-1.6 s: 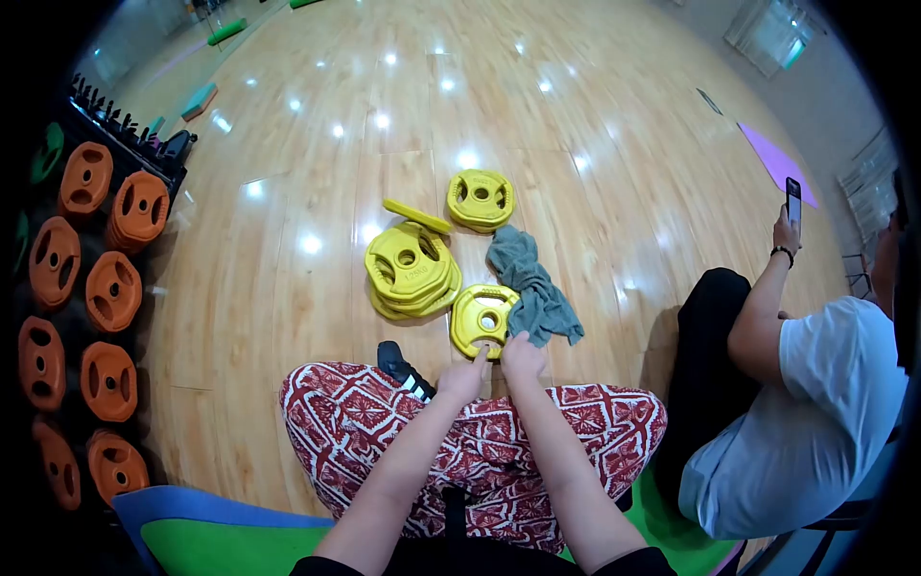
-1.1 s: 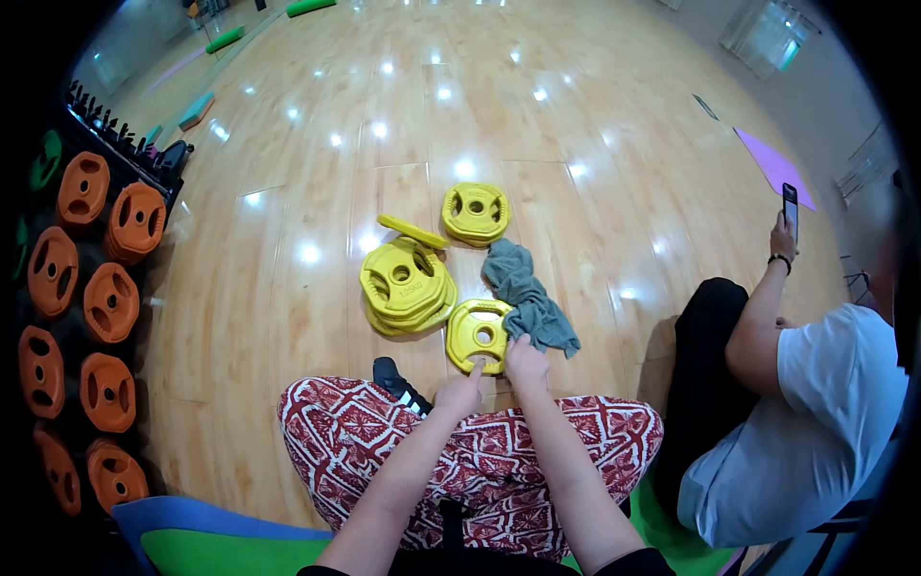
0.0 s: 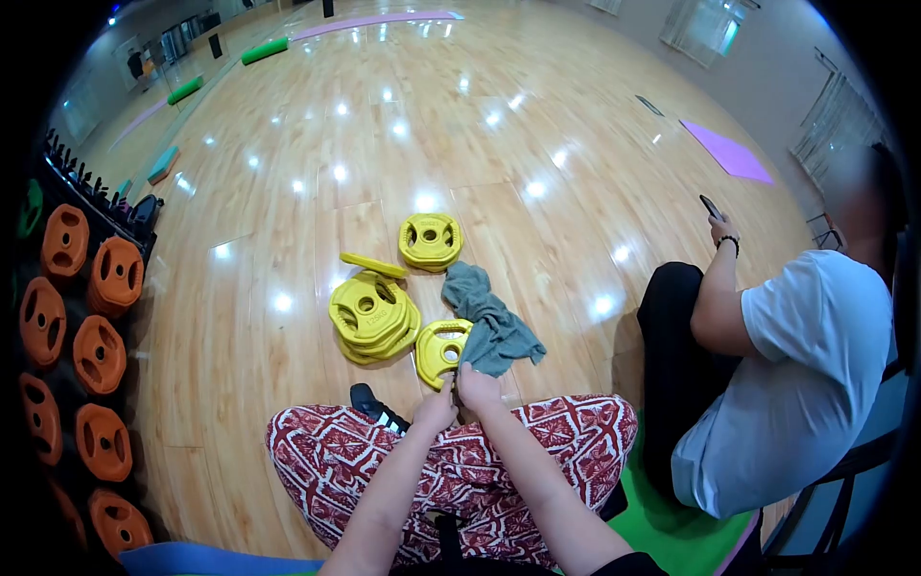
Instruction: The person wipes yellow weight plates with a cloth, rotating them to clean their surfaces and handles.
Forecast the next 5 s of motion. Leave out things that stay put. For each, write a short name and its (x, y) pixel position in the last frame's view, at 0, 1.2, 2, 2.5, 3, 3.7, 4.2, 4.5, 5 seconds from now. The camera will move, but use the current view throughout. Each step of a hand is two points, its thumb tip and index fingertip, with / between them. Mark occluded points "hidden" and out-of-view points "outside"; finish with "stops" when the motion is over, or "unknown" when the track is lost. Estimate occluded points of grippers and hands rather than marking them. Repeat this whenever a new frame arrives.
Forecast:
yellow weight plate: (449, 354) (456, 355) (447, 349) (447, 350) (438, 337) (446, 341) (431, 347) (437, 347) (449, 360)
gray-green cloth: (489, 320) (478, 300) (459, 312) (459, 310) (474, 324) (464, 308) (466, 320) (473, 319) (464, 308)
left hand: (454, 407)/(450, 376) (461, 384)/(452, 372) (443, 347)/(438, 349) (439, 345)/(436, 351) (416, 331)/(418, 343) (424, 340)/(424, 350) (401, 336)/(413, 344) (412, 339)/(418, 354) (429, 352)/(435, 368)
right hand: (460, 375)/(470, 373) (505, 320)/(507, 331) (468, 333)/(477, 337) (460, 339)/(468, 345) (506, 311)/(508, 320) (489, 306)/(488, 317) (499, 313)/(495, 325) (519, 309)/(514, 326) (472, 328)/(476, 336)

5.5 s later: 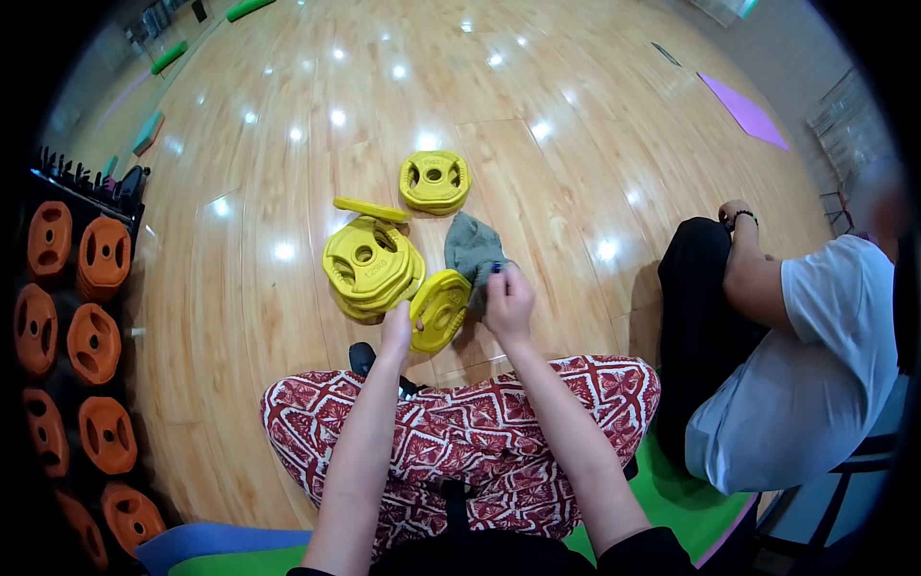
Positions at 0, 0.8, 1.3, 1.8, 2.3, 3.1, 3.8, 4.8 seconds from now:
left hand: (404, 300)/(421, 315) (410, 299)/(425, 319) (409, 294)/(424, 308) (401, 295)/(417, 310) (393, 294)/(413, 300) (388, 294)/(407, 294) (397, 294)/(416, 301) (407, 301)/(421, 312)
right hand: (492, 272)/(498, 286) (459, 285)/(466, 286) (459, 281)/(466, 283) (476, 283)/(478, 289) (465, 313)/(470, 317) (476, 279)/(478, 286) (463, 260)/(466, 269) (486, 292)/(488, 299)

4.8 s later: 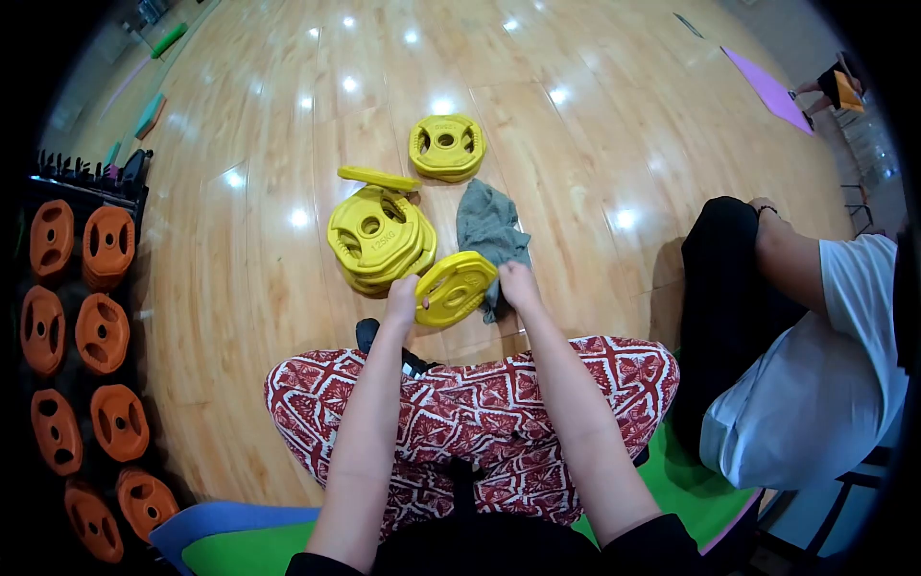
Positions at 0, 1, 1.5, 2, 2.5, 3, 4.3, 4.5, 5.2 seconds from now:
yellow weight plate: (455, 288) (483, 305) (453, 298) (451, 313) (474, 305) (442, 278) (360, 234) stops
left hand: (416, 274)/(432, 285) (467, 322)/(471, 309) (441, 307)/(415, 267) (457, 312)/(454, 282) (467, 316)/(461, 293) (413, 273)/(415, 267) (335, 250)/(341, 255) (319, 249)/(314, 259) (483, 168)/(472, 147)
right hand: (501, 264)/(503, 271) (506, 270)/(503, 288) (549, 234)/(542, 240) (459, 285)/(471, 285) (503, 244)/(506, 254) (506, 254)/(507, 264) (513, 247)/(506, 252) (521, 244)/(515, 255) (516, 234)/(514, 245)

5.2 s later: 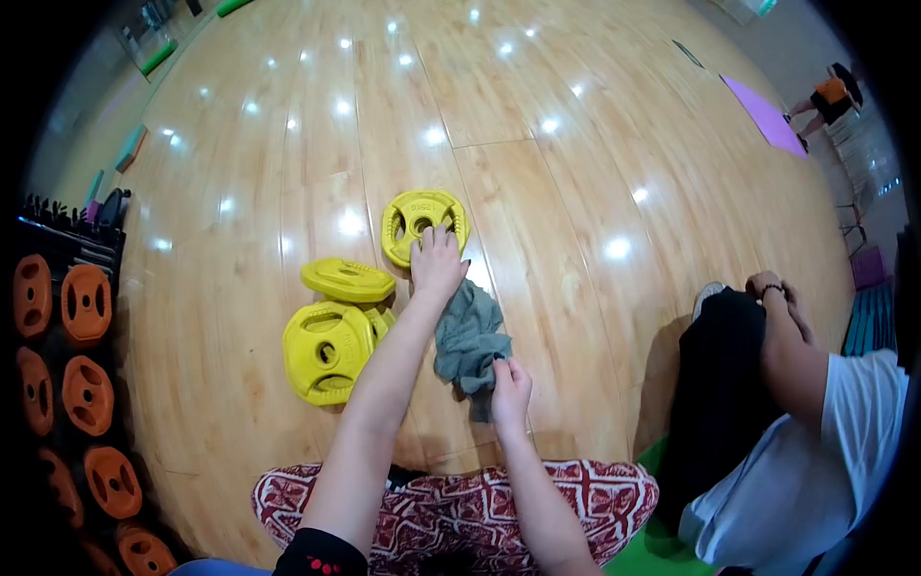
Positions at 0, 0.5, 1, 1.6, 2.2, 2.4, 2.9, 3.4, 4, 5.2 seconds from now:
yellow weight plate: (424, 226) (426, 233) (502, 406) (458, 433) (461, 443) (458, 438) stops
gray-green cloth: (469, 343) (470, 336) (483, 371) (493, 414) (487, 414) (486, 414) (483, 418) (481, 408) (472, 414) (471, 413)
left hand: (464, 263)/(452, 238) (461, 255)/(446, 247) (501, 430)/(494, 418) (461, 455)/(451, 440) (467, 468)/(454, 450) (463, 465)/(450, 447) (458, 467)/(447, 447) (458, 457)/(446, 437) (434, 439)/(439, 437) (432, 435)/(431, 432)
right hand: (498, 360)/(494, 374) (471, 369)/(479, 382) (527, 430)/(519, 438) (642, 525)/(646, 518) (595, 529)/(615, 513) (600, 520)/(619, 510) (615, 510)/(630, 509) (544, 534)/(562, 519) (441, 453)/(457, 453) (443, 448)/(457, 454)

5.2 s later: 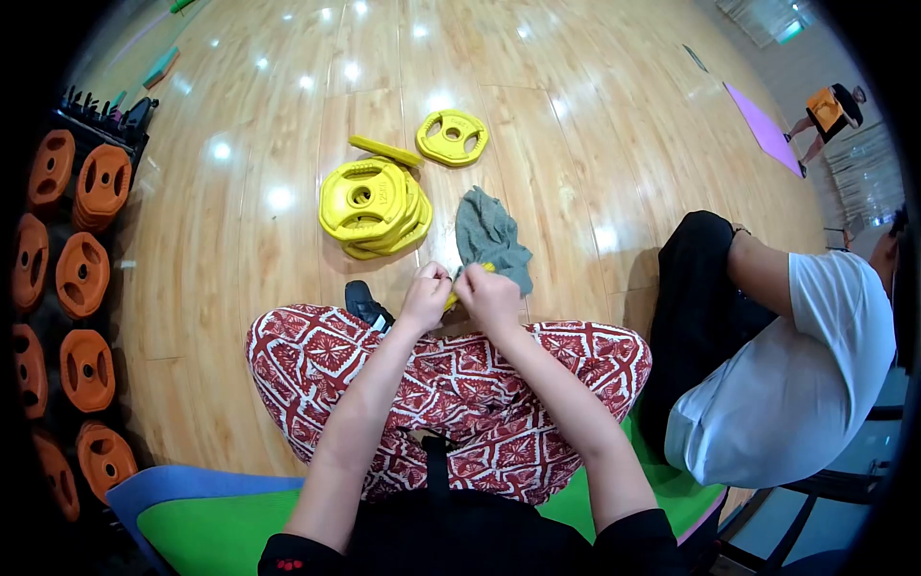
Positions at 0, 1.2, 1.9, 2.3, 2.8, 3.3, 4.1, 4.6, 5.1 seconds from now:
yellow weight plate: (466, 285) (464, 279) (463, 268) (472, 276) (471, 266) (466, 262) (463, 263) (468, 259) (471, 262)
gray-green cloth: (491, 239) (492, 241) (488, 223) (485, 207) (483, 213) (483, 217) (485, 203) (484, 206) (485, 211)
left hand: (446, 277)/(444, 279) (441, 276)/(440, 282) (457, 253)/(452, 261) (478, 302)/(473, 266) (475, 291)/(446, 286) (470, 286)/(439, 283) (450, 287)/(430, 277) (462, 275)/(445, 265) (460, 281)/(445, 270)
right hand: (461, 275)/(473, 282) (456, 283)/(467, 290) (506, 235)/(512, 242) (476, 238)/(482, 237) (492, 229)/(495, 235) stops

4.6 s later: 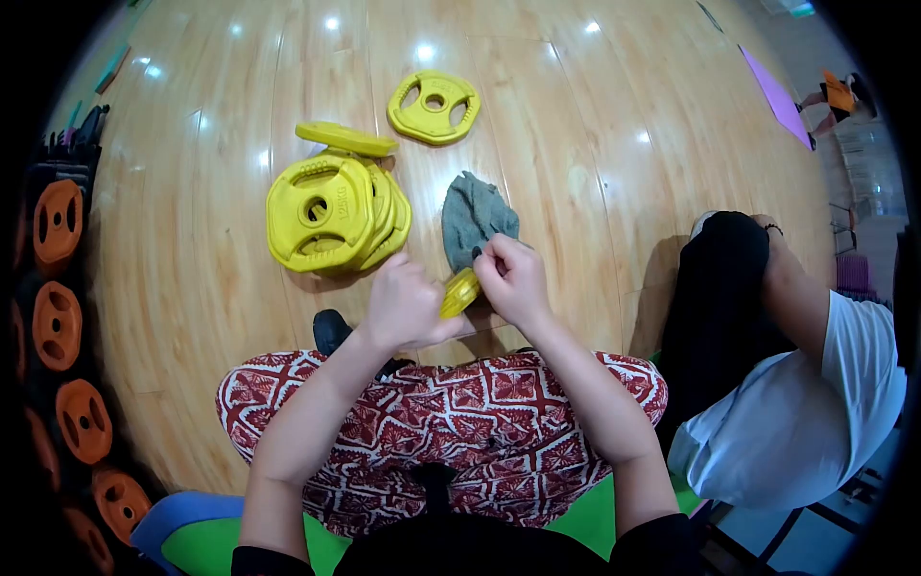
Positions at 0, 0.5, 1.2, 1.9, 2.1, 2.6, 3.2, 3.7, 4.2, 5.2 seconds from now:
left hand: (450, 316)/(427, 303) (448, 317)/(429, 304) (452, 317)/(431, 302) (447, 313)/(429, 298) (451, 313)/(431, 298) (448, 308)/(430, 294) (448, 309)/(428, 295) (442, 297)/(434, 280) (452, 317)/(431, 302) (449, 312)/(429, 299)
right hand: (478, 257)/(491, 265) (485, 251)/(492, 259) (487, 240)/(499, 256) (480, 246)/(492, 257) (497, 232)/(498, 237) (519, 247)/(525, 214) (482, 233)/(468, 222) (443, 296)/(436, 256) (486, 237)/(465, 244) (476, 242)/(457, 240)

